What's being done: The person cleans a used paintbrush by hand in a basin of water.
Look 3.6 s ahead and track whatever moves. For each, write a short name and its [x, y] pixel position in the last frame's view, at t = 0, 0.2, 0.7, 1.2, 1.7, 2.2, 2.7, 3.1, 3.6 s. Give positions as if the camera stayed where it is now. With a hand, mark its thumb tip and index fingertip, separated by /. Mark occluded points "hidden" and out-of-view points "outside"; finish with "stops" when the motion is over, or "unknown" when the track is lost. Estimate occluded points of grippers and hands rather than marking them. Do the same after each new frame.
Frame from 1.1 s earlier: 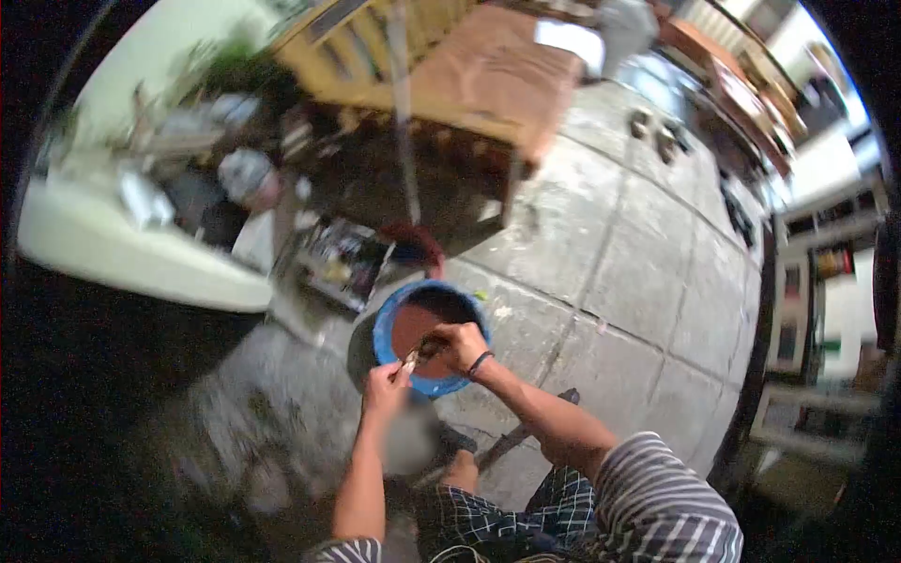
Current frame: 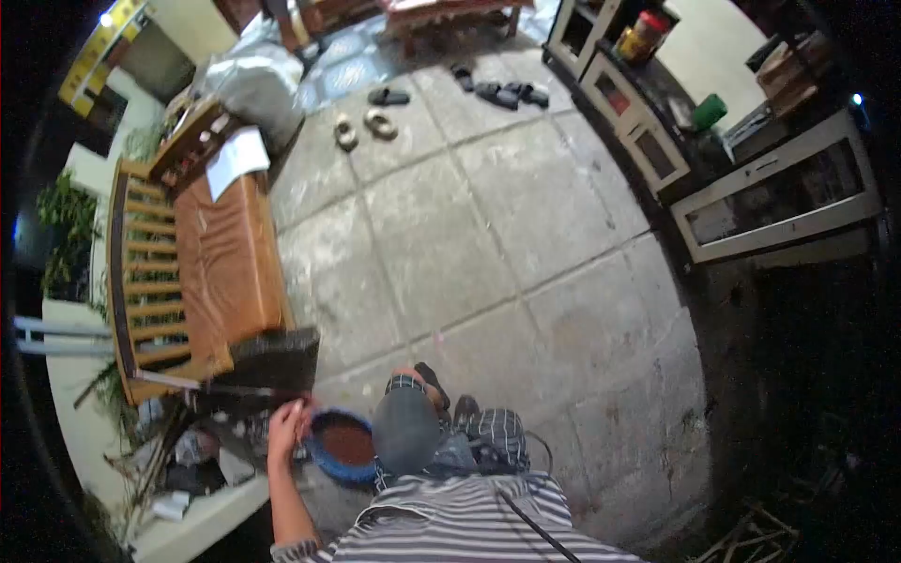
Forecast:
left hand: [304, 403]/[308, 404] [310, 347]/[313, 349] [289, 155]/[290, 164] outside [362, 10]/[360, 16] outside outside stops
right hand: [631, 483]/[619, 486] [649, 410]/[634, 424] [796, 232]/[799, 235] [584, 126]/[586, 141] outside outside outside outside outside

